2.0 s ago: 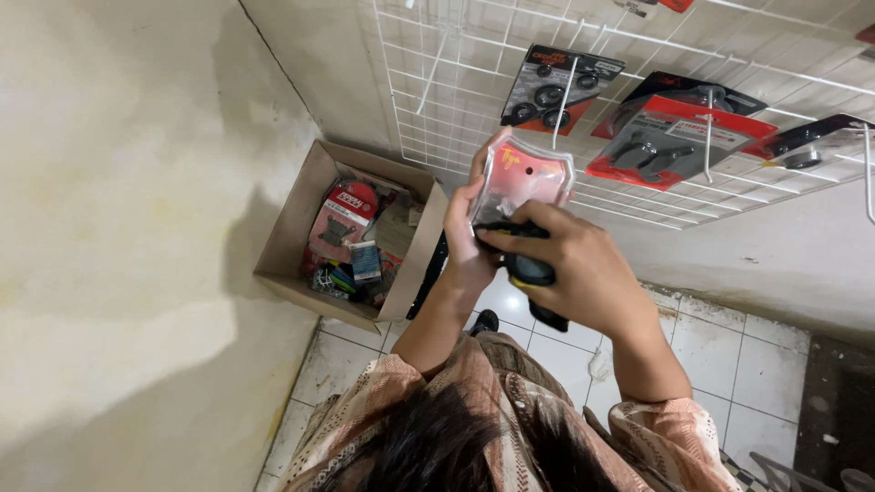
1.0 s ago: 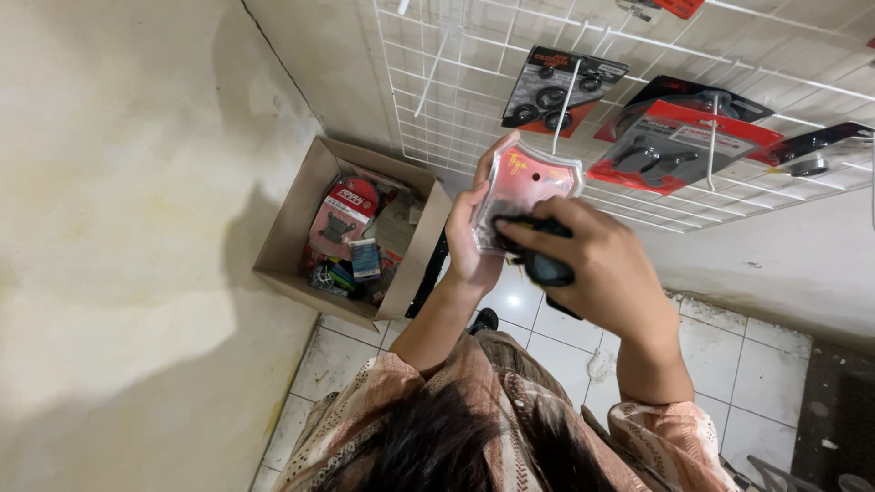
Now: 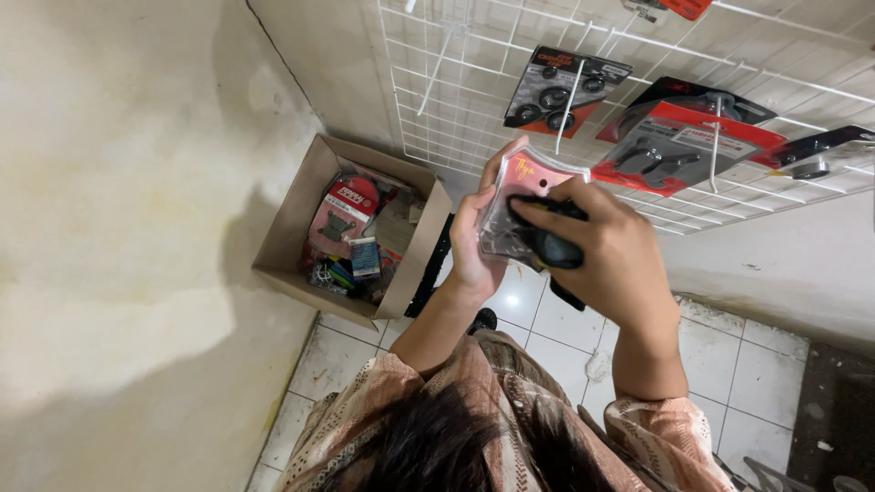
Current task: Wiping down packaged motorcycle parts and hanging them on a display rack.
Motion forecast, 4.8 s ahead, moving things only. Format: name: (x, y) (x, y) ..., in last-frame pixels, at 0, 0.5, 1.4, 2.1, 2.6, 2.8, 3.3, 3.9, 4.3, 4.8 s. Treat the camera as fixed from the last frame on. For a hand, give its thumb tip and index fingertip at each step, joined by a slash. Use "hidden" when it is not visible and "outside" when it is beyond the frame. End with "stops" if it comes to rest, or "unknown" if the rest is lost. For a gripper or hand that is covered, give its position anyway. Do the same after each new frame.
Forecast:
clear and red blister pack of roller weights: (529, 204) (521, 201) (523, 196) (519, 191) (516, 192) (516, 189) (512, 190) (519, 195) (518, 195) (499, 189)
black and yellow cloth: (556, 246) (562, 239) (569, 229) (567, 233) (568, 230) (566, 241) (564, 236) (556, 257) (559, 245) (548, 257)
left hand: (488, 189)/(510, 132) (484, 186)/(504, 132) (483, 182)/(498, 127) (479, 179)/(492, 125) (476, 180)/(489, 127) (474, 182)/(487, 127) (473, 183)/(482, 125) (473, 187)/(482, 130) (471, 180)/(479, 133) (458, 181)/(464, 127)
right hand: (544, 262)/(523, 218) (546, 255)/(526, 208) (555, 236)/(549, 181) (550, 239)/(548, 179) (551, 235)/(550, 175) (552, 245)/(549, 187) (543, 245)/(538, 190) (534, 262)/(529, 208) (535, 253)/(531, 198) (529, 262)/(519, 213)

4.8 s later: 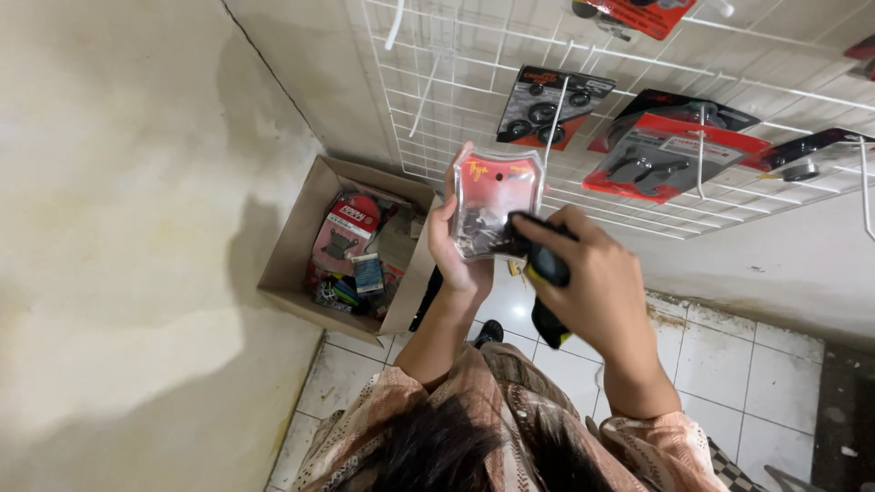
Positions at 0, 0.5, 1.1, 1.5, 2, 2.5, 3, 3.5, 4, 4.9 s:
clear and red blister pack of roller weights: (495, 204) (504, 204) (494, 200) (501, 205) (543, 211) (506, 219) (510, 207) (512, 224) (507, 217) (506, 233)
black and yellow cloth: (547, 268) (529, 290) (573, 280) (567, 267) (581, 269) (526, 285) (521, 263) (551, 233) (520, 248) (535, 236)
left hand: (455, 198)/(459, 146) (451, 185)/(463, 150) (447, 194)/(455, 160) (456, 195)/(470, 157) (512, 203)/(524, 156) (468, 206)/(510, 146) (461, 203)/(489, 141) (468, 202)/(506, 146) (467, 203)/(504, 150) (466, 205)/(495, 158)
right hand: (528, 273)/(516, 226) (514, 297)/(495, 257) (547, 284)/(535, 250) (547, 272)/(535, 225) (550, 290)/(544, 273) (490, 297)/(487, 261) (491, 242)/(487, 228) (526, 211)/(523, 193) (492, 226)/(493, 202) (509, 201)/(502, 191)

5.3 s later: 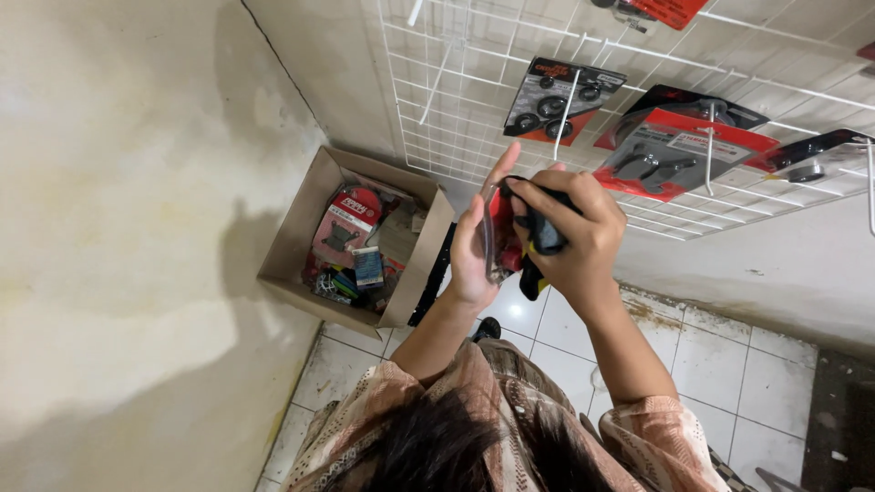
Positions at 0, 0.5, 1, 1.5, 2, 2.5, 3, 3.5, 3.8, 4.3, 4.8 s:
clear and red blister pack of roller weights: (509, 227) (509, 222) (508, 220) (504, 218) (468, 203) (483, 207) (486, 202) (491, 206) (492, 203) (500, 213) (489, 214)
black and yellow cloth: (541, 234) (546, 241) (534, 246) (549, 228) (530, 266) (544, 258) (509, 285) (535, 253) (518, 265) (536, 241) (564, 207)
left hand: (474, 194)/(512, 140) (467, 190)/(506, 142) (471, 183)/(510, 142) (457, 177)/(497, 143) (408, 177)/(445, 132) (425, 181)/(464, 138) (431, 183)/(472, 142) (435, 183)/(479, 146) (441, 177)/(486, 142) (456, 177)/(503, 144) (444, 179)/(494, 140)
right hand: (518, 199)/(514, 184) (515, 223)/(511, 207) (503, 236)/(500, 215) (547, 229)/(518, 210) (506, 253)/(502, 237) (500, 253)/(500, 238) (486, 260)/(484, 248) (511, 228)/(510, 218) (497, 241)/(494, 227) (515, 232)/(503, 211) (536, 187)/(535, 178)

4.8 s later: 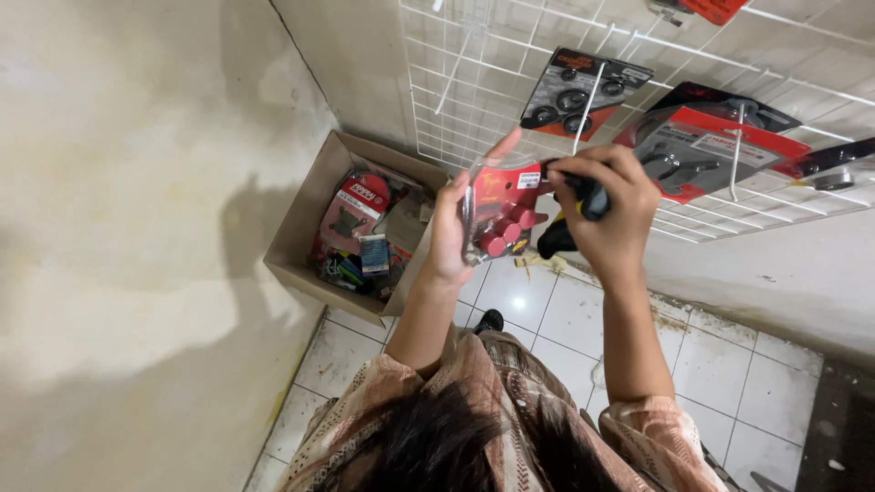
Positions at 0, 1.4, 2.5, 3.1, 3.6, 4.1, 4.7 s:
clear and red blister pack of roller weights: (502, 209) (457, 198) (476, 203) (473, 201) stops
black and yellow cloth: (578, 205) (541, 244) (541, 249) (537, 252) (533, 251) (524, 263) (507, 292)
left hand: (458, 172)/(509, 134) (392, 192)/(434, 128) (418, 190)/(467, 144) (415, 185)/(461, 145) (415, 182)/(462, 143) (415, 182)/(461, 145) (412, 183)/(454, 144)
right hand: (550, 183)/(550, 175) (520, 208)/(520, 203) (520, 220)/(529, 219) (511, 217)/(517, 208) (510, 217)/(512, 210) (508, 232)/(501, 223) (488, 257)/(484, 249)

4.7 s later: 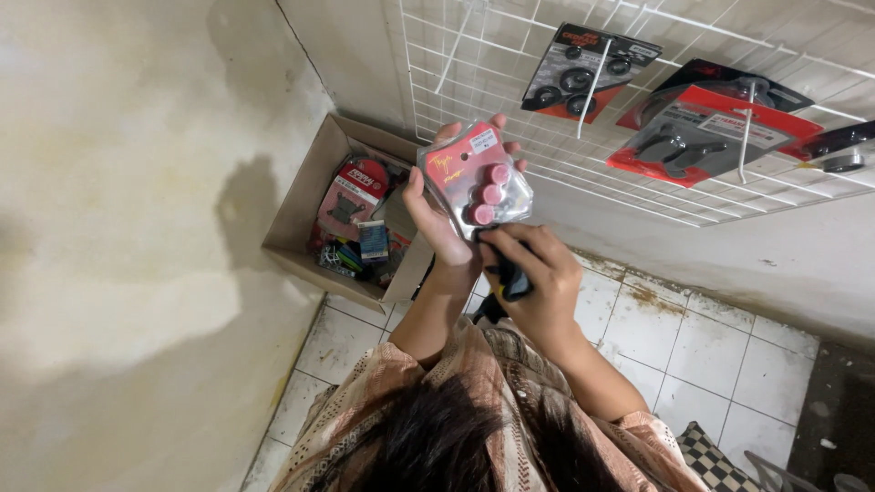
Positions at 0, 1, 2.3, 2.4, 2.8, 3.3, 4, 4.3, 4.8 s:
clear and red blister pack of roller weights: (474, 179) (481, 181) (480, 175) (478, 175) (482, 174) (527, 174) (498, 184) (496, 190) (486, 184)
black and yellow cloth: (509, 280) (540, 261) (561, 253) (557, 252) (516, 286) (549, 262) (554, 271) (567, 251) (543, 253)
left hand: (411, 166)/(456, 124) (419, 161)/(466, 124) (415, 156)/(460, 117) (410, 160)/(454, 118) (419, 163)/(454, 122) (457, 153)/(481, 114) (457, 156)/(481, 107) (473, 175)/(493, 127) (457, 171)/(481, 124)
right hand: (489, 243)/(485, 236) (523, 225)/(521, 219) (540, 218)/(544, 213) (532, 222)/(536, 218) (491, 254)/(493, 251) (545, 234)/(553, 229) (539, 248)/(545, 242) (548, 215)/(555, 211) (530, 225)/(527, 200)

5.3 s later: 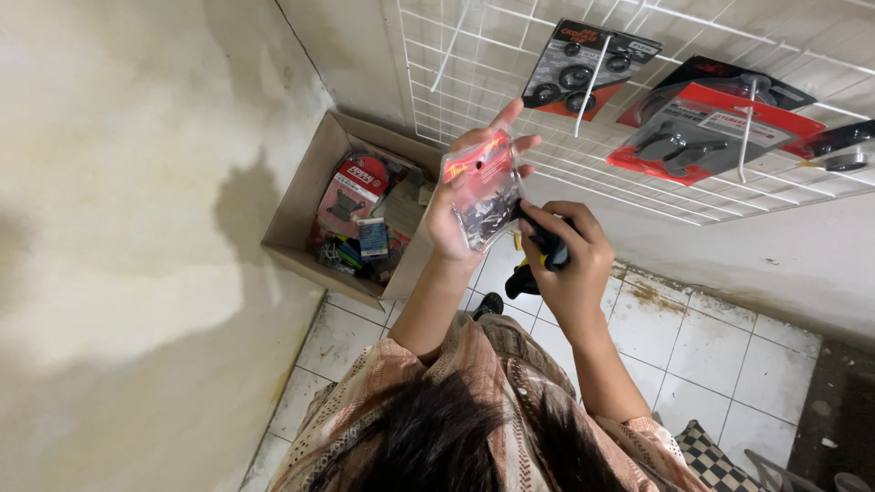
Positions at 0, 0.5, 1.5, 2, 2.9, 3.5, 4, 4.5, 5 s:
clear and red blister pack of roller weights: (484, 189) (481, 188) (483, 188) (486, 186) (508, 189) (495, 186) (498, 185) (497, 194) (495, 187)
black and yellow cloth: (541, 249) (528, 265) (538, 252) (539, 251) (518, 259) (513, 238) (510, 247) (521, 208) (517, 263)
left hand: (465, 177)/(489, 133) (452, 176)/(480, 131) (445, 168)/(481, 128) (450, 160)/(489, 127) (467, 136)/(527, 129) (457, 141)/(507, 119) (463, 144)/(512, 122) stops
right hand: (524, 222)/(523, 205) (507, 232)/(507, 218) (521, 223)/(519, 206) (513, 221)/(517, 214) (487, 236)/(485, 234) (482, 210)/(480, 198) (493, 236)/(481, 213) (504, 183)/(490, 171) (490, 241)/(481, 233)

